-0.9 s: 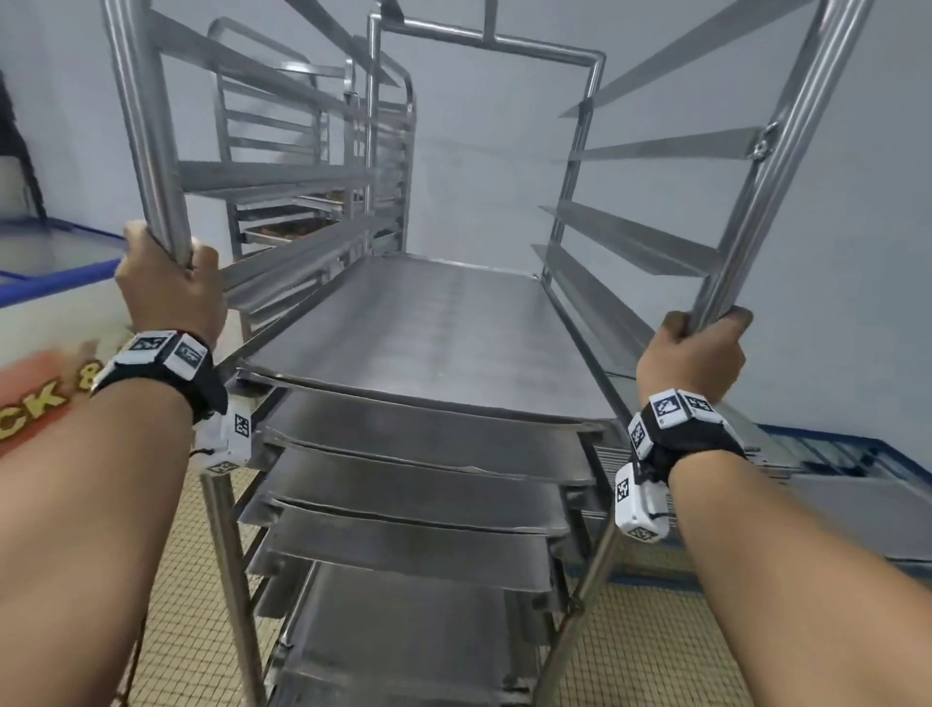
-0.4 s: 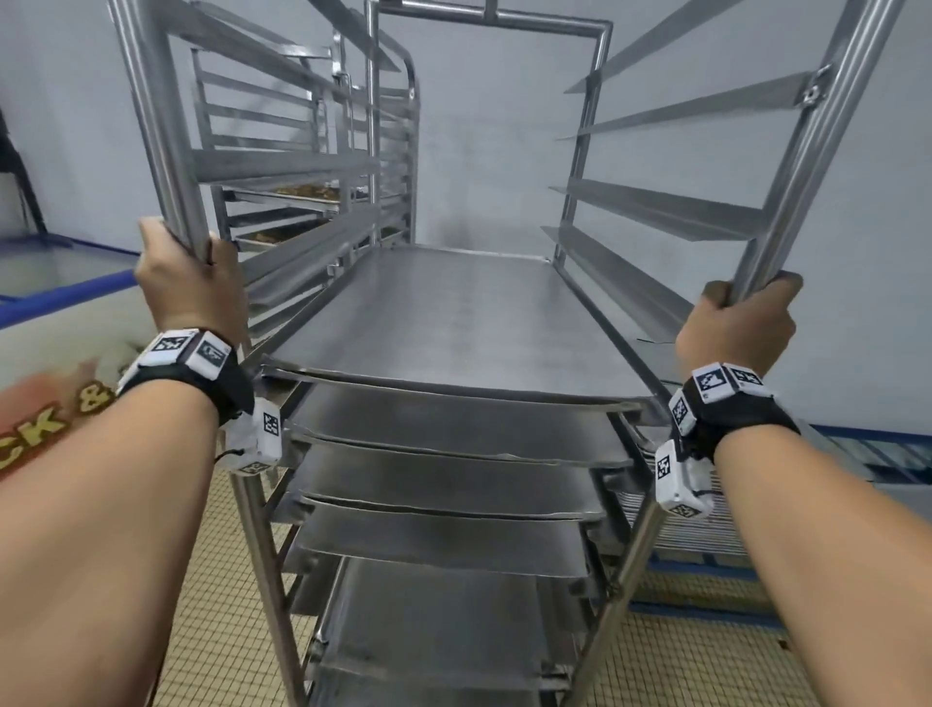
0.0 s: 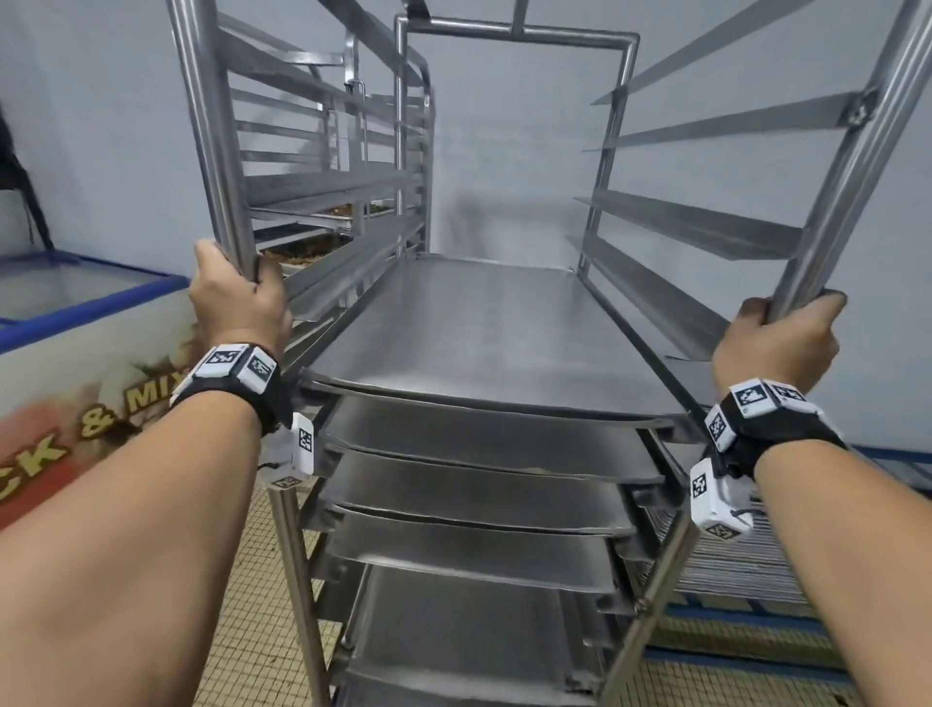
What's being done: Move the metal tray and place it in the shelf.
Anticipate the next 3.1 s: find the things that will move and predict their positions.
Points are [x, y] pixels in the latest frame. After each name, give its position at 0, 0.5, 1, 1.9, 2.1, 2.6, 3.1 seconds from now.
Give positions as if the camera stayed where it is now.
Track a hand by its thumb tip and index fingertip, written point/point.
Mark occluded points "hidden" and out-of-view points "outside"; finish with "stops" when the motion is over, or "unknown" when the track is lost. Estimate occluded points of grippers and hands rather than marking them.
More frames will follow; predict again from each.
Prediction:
steel rolling rack with empty metal trays: [492, 364] [488, 316] [497, 282] [500, 251] [501, 248] [512, 241] [513, 244]
left hand: [257, 252]/[237, 260] [315, 232]/[297, 236] [363, 219]/[348, 220] [406, 206]/[395, 207] [410, 204]/[402, 204] [423, 202]/[417, 203] [425, 203]/[419, 204]
right hand: [775, 304]/[805, 302] [700, 268]/[720, 267] [661, 247]/[676, 245] [627, 227]/[638, 227] [623, 225]/[633, 225] stops

